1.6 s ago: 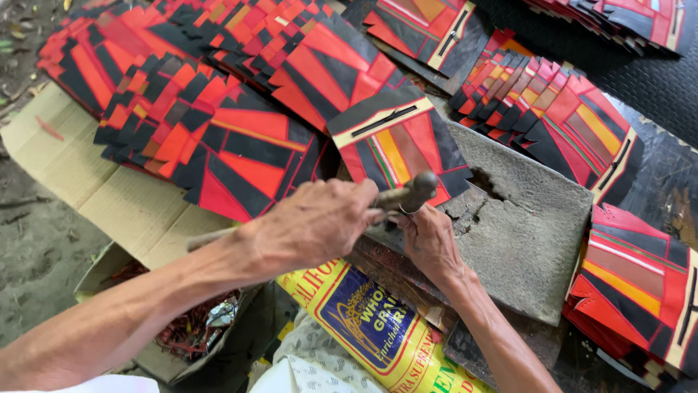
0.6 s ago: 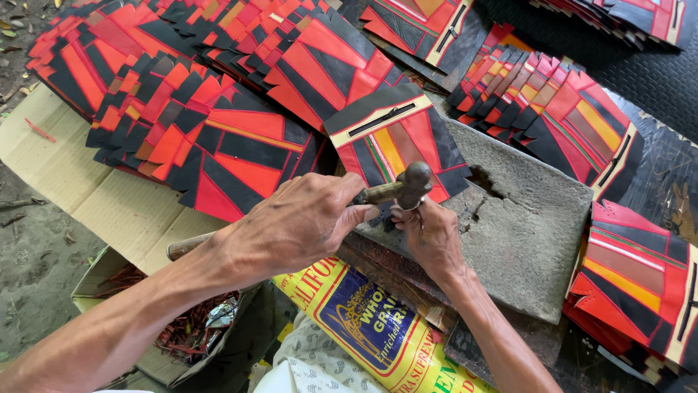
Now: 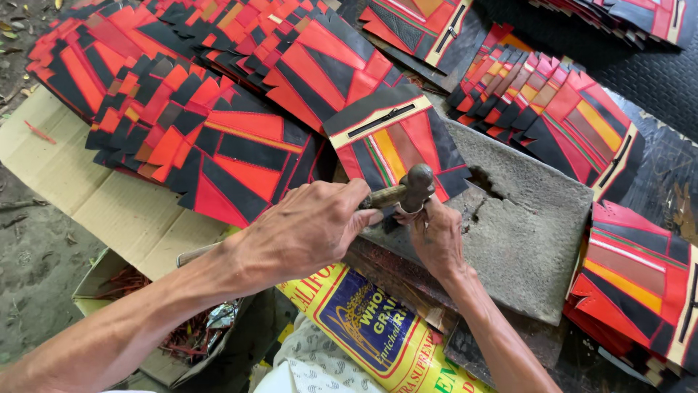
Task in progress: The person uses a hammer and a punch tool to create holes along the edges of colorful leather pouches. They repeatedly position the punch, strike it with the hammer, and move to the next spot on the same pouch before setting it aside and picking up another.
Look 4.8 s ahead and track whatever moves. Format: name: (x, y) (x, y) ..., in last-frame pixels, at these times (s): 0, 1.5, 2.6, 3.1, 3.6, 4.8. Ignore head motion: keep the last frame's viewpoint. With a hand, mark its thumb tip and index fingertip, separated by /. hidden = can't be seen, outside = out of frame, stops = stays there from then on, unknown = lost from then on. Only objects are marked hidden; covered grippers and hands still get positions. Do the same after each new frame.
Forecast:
ball-peen hammer with wooden handle: (376, 200) (338, 169) (365, 83) (337, 159) (383, 152) (393, 167)
small dark metal punch: (412, 210) (483, 174) (407, 202) (400, 202) stops
left hand: (374, 218)/(350, 209) (363, 182)/(342, 180) (363, 97)/(361, 79) (343, 184)/(317, 175) (378, 203)/(372, 168) (385, 193)/(376, 163)
right hand: (412, 209)/(405, 202) (473, 163)/(476, 175) (399, 203)/(398, 202) (401, 202)/(393, 199) (390, 207)/(388, 198) (394, 202)/(388, 197)

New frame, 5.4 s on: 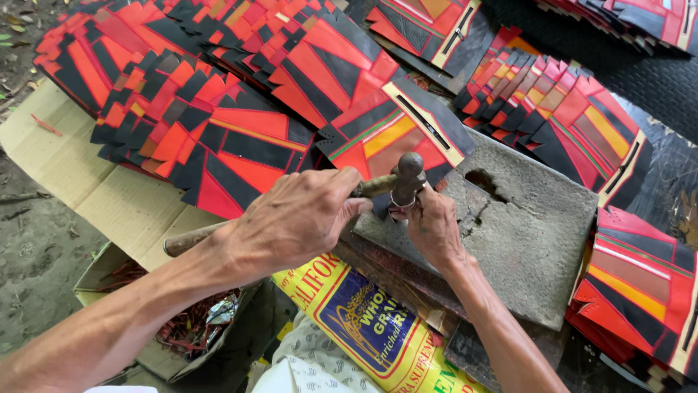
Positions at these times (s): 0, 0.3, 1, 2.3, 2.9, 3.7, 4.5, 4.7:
ball-peen hammer with wooden handle: (372, 187) (370, 183) (412, 143) (407, 161) (345, 195) (350, 193) (358, 185) (375, 178)
small dark metal punch: (407, 202) (406, 202) hidden (398, 206) (440, 201) (406, 205) stops
left hand: (364, 209)/(339, 197) (366, 203)/(342, 191) (411, 181)/(403, 157) (401, 186)/(406, 151) (343, 208)/(324, 203) (345, 208)/(329, 202) (355, 200)/(336, 194) (370, 203)/(360, 186)
right hand: (406, 195)/(399, 179) (404, 193)/(396, 187) (396, 201)/(403, 202) (398, 196)/(396, 193) (437, 192)/(431, 199) (402, 204)/(400, 204) stops

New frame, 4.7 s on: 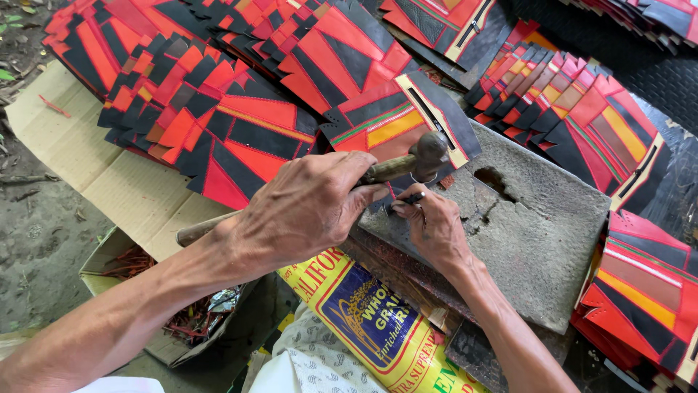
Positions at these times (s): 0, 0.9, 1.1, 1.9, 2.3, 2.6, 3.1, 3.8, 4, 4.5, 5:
ball-peen hammer with wooden handle: (384, 171) (376, 184) (375, 188) (397, 179) (392, 185) (373, 181) (372, 180) (393, 182) (383, 177) (376, 181) (393, 175)
left hand: (378, 197)/(369, 179) (369, 207)/(348, 194) (370, 210)/(348, 195) (388, 199)/(391, 164) (392, 200)/(384, 173) (368, 202)/(344, 191) (364, 201)/(341, 191) (393, 198)/(380, 181) (373, 200)/(355, 186) (372, 202)/(348, 190) (386, 197)/(375, 173)
right hand: (410, 204)/(403, 198) (410, 194)/(405, 188) (412, 195)/(404, 184) (398, 198)/(396, 192) (400, 200)/(397, 194) (410, 190)/(403, 173) (409, 190)/(402, 177) (405, 197)/(395, 186) (409, 190)/(405, 179) (410, 188)/(404, 181) (405, 194)/(398, 188)

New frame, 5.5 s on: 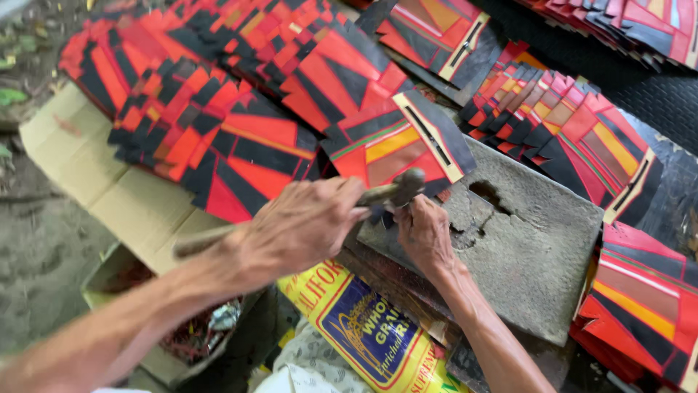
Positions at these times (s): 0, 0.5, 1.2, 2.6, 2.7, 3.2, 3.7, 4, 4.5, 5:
ball-peen hammer with wooden handle: (374, 198) (327, 186) (387, 206) (406, 133) (401, 141) (380, 118) (347, 139) (332, 164) (334, 181) (305, 178)
small dark metal punch: (398, 210) (477, 196) (608, 252) (664, 204) (681, 193) (619, 208) (551, 225) (507, 236) (430, 225) (408, 217)
patchwork leather pouch panel with zipper and black corners: (397, 148) (401, 155) (494, 217) (647, 303) stops
patchwork leather pouch panel with zipper and red corner: (602, 151) (602, 151) (602, 151) (600, 148) (607, 148) (651, 102) (437, 144) (421, 153) (405, 160) (402, 158)
left hand: (364, 211)/(359, 186) (352, 194)/(340, 200) (416, 237)/(403, 217) (407, 155)/(401, 143) (412, 153)/(401, 143) (401, 143)/(392, 131) (379, 158)/(369, 143) (364, 175)/(341, 161) (371, 185)/(346, 176) (333, 186)/(309, 190)
right hand: (400, 206)/(398, 202) (462, 195)/(453, 195) (602, 240)/(605, 235) (616, 190)/(646, 199) (641, 176)/(663, 180) outside (632, 112)/(627, 111) (488, 233)/(496, 232) (421, 223)/(421, 219) (404, 218)/(404, 215)

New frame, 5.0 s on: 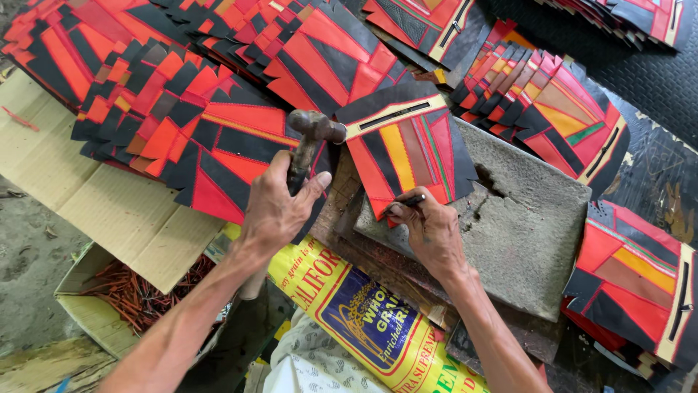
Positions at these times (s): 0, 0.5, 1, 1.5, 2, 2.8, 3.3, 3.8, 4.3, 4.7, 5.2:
ball-peen hammer with wooden handle: (298, 169) (349, 193) (412, 174) (365, 193) (419, 172) (376, 185) (398, 196) (381, 190) (434, 181) (357, 199) (359, 199)
small dark metal punch: (405, 204) (399, 207) (403, 204) (407, 200) (408, 200) (409, 199) (402, 206) (412, 199) (418, 199) (423, 199) (416, 211)
left hand: (328, 176)/(302, 181) (362, 212)/(343, 202) (406, 210)/(395, 185) (358, 218)/(338, 205) (416, 207)/(404, 180) (369, 208)/(351, 193) (397, 213)/(384, 197) (373, 211)/(356, 198) (420, 207)/(417, 178) (354, 215)/(338, 210) (352, 216)/(336, 209)
right hand: (400, 206)/(401, 203) (394, 208)/(395, 202) (391, 211)/(389, 206) (402, 198)/(400, 190) (397, 207)/(398, 207) (403, 195)/(402, 191) (397, 203)/(395, 199) (408, 193)/(404, 187) (403, 202)/(397, 196) (421, 195)/(415, 201) (412, 211)/(409, 210)

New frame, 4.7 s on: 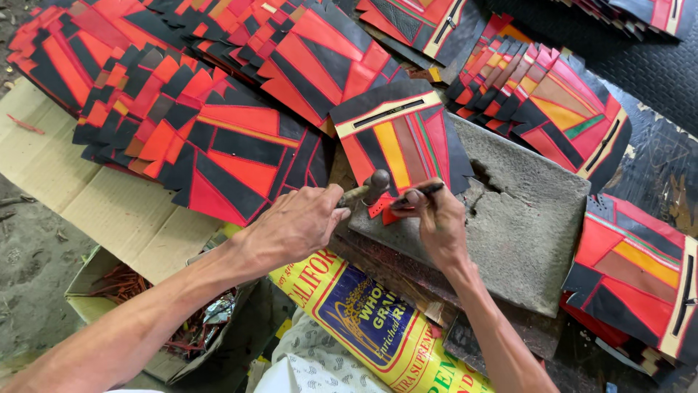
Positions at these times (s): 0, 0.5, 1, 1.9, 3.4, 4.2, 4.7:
ball-peen hammer with wooden handle: (350, 196) (352, 197) (353, 197) (370, 195) (372, 192) (386, 193) (381, 186)
small dark metal punch: (418, 195) (412, 207) (409, 208) (412, 205) (413, 203) (412, 207) (414, 199)
left hand: (348, 212)/(331, 207) (346, 213)/(330, 206) (346, 213)/(329, 208) (366, 216)/(343, 207) (368, 214)/(343, 203) (377, 213)/(355, 204) (372, 209)/(349, 198)
right hand: (416, 191)/(411, 198) (407, 208)/(405, 207) (408, 211)/(404, 208) (413, 206)/(405, 201) (407, 199)/(404, 194) stops

